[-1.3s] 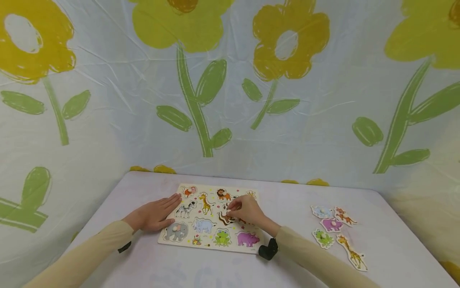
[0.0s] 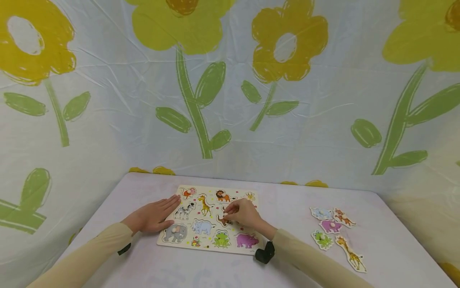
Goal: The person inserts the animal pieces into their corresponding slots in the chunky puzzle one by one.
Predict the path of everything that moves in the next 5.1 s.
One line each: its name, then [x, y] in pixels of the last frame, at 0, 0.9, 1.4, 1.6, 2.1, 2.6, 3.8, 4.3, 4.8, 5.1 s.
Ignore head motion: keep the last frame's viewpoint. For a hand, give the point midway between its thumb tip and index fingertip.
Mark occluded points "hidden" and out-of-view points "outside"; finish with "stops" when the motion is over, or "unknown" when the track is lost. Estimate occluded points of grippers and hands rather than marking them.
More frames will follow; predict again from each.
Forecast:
right hand: [232, 216] [238, 213] [251, 209] [259, 207] [284, 204] [304, 214] [328, 237] [330, 239] [328, 240] [326, 239]

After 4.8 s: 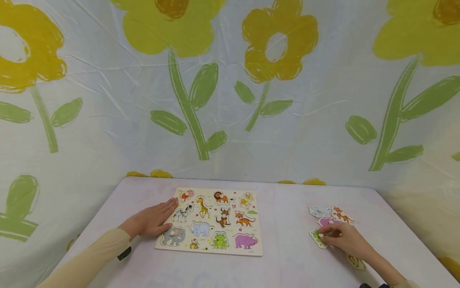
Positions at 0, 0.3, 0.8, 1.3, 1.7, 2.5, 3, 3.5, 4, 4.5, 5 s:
green frog puzzle piece: [318, 238] [316, 238] [315, 237] [309, 236] [299, 236] [277, 233] [260, 232] [245, 234] [232, 237] [223, 239] [219, 239]
right hand: [326, 237] [324, 237] [323, 236] [318, 235] [307, 235] [285, 231] [269, 231] [253, 234] [240, 236] [232, 238] [229, 239]

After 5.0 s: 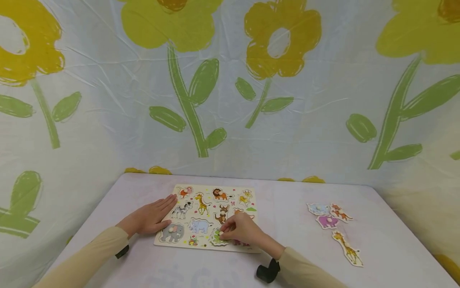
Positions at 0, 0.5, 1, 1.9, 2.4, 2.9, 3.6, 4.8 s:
right hand: [228, 236] [227, 237] [226, 238] [237, 242] [264, 238] [294, 234] [333, 229] [356, 238]

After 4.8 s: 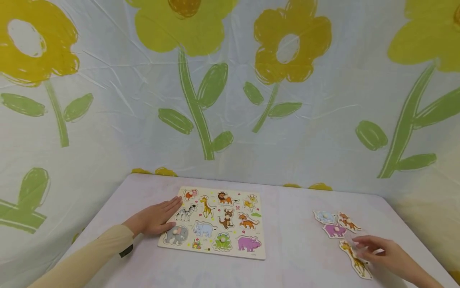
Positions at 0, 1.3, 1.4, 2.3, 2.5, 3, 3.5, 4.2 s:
yellow giraffe puzzle piece: [356, 259] [356, 261] [356, 262] [350, 257] [342, 255] [327, 250] [308, 244] [283, 234]
right hand: [364, 248] [364, 258] [363, 258] [357, 253] [350, 252] [335, 247] [315, 240] [290, 231]

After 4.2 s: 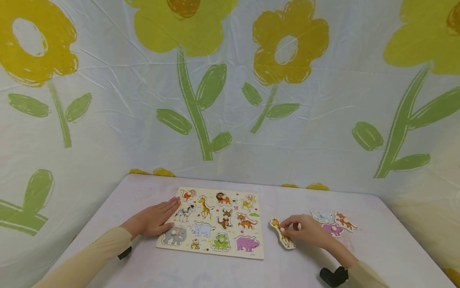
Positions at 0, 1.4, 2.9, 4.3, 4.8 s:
yellow giraffe puzzle piece: [282, 234] [242, 213] [208, 208] [204, 206] [204, 206]
right hand: [288, 230] [248, 211] [215, 205] stops

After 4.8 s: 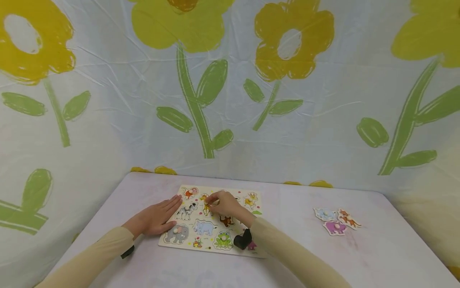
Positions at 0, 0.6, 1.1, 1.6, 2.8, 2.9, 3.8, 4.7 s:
right hand: [215, 207] [229, 203] [254, 204] [278, 215] [329, 219] [333, 218] [333, 212] [332, 213]

